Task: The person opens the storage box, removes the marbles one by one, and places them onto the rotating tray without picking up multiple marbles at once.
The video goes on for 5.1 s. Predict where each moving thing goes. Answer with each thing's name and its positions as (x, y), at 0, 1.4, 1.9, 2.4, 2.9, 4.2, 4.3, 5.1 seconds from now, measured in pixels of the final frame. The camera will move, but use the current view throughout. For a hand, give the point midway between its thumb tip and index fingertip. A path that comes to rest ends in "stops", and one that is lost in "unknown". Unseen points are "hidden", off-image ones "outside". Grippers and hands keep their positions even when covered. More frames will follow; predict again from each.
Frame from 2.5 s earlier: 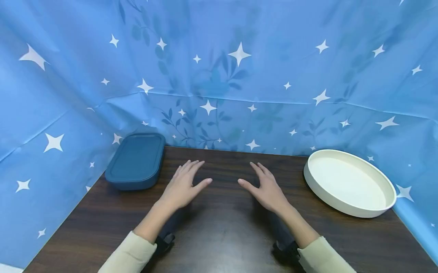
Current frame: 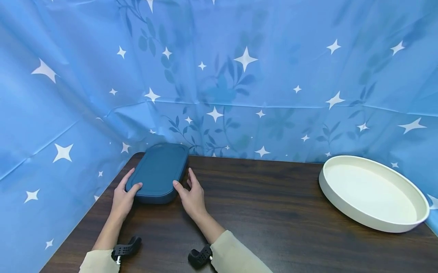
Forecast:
blue storage box: (159, 183) (195, 188) (219, 191) (239, 191) (256, 190) (259, 186) stops
blue box lid: (159, 170) (196, 174) (218, 177) (239, 177) (254, 176) (255, 177) (255, 177) (232, 161)
left hand: (138, 175) (175, 180) (199, 182) (221, 182) (237, 182) (257, 197) (256, 197) (233, 180)
right hand: (185, 174) (221, 181) (246, 184) (267, 185) (283, 185) stops

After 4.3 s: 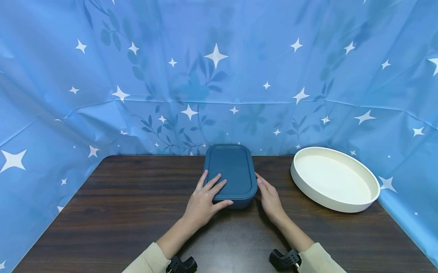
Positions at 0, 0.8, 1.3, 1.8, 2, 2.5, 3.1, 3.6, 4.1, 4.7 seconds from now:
blue box lid: (230, 171) (207, 158) (203, 160) (199, 162) (197, 163) (189, 168) (187, 169) (184, 174) (183, 179) (183, 180)
left hand: (232, 192) (209, 176) (207, 181) (205, 181) (203, 178) (179, 162) (177, 167) (169, 176) (170, 185) (171, 189)

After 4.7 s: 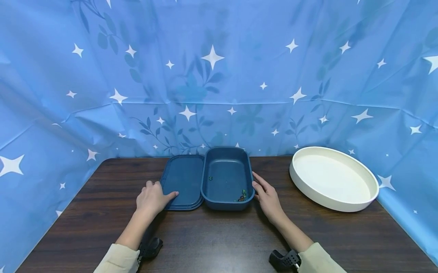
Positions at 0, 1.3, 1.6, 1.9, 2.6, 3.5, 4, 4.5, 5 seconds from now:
white round rotating tray: (334, 179) (334, 179) (334, 179) (334, 179) (334, 179) (335, 179) (335, 179) (332, 179) (321, 182)
left hand: (170, 191) (209, 179) (208, 179) (207, 178) (207, 179) (206, 179) (204, 176) (200, 173) (197, 171)
right hand: (255, 177) (256, 177) (256, 177) (259, 175) (317, 158) (382, 183) (379, 189) (376, 189) (365, 186)

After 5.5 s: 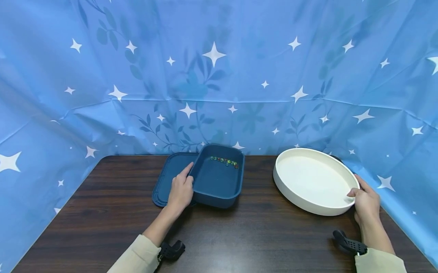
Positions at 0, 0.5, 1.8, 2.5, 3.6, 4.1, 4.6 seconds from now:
blue storage box: (217, 176) (215, 175) (210, 172) stops
white round rotating tray: (317, 181) (306, 182) (304, 182) (299, 183) (290, 184) stops
left hand: (194, 168) (192, 168) (188, 167) (188, 168) (198, 163) (220, 165) (229, 166)
right hand: (359, 185) (347, 182) (345, 182) (338, 181) (328, 179) stops

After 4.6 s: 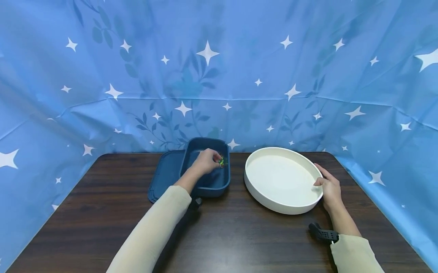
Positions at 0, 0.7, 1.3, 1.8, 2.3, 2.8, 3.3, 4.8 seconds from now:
red glass marble: hidden hidden hidden hidden (232, 155) (250, 156) (271, 164) (286, 179)
left hand: (224, 163) (226, 168) (227, 170) (226, 167) (234, 155) (253, 155) (275, 165) (274, 168)

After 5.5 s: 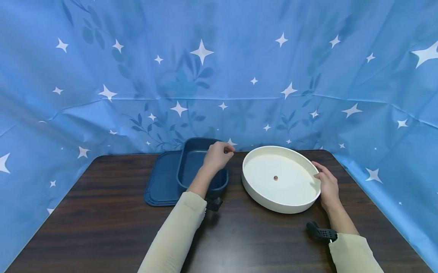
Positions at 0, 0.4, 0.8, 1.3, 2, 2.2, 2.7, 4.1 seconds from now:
red glass marble: hidden hidden hidden hidden (218, 168) (218, 169) (219, 169) (261, 161)
left hand: (237, 152) (226, 157) (222, 162) (222, 168) (223, 170) (223, 170) (223, 171) (266, 162)

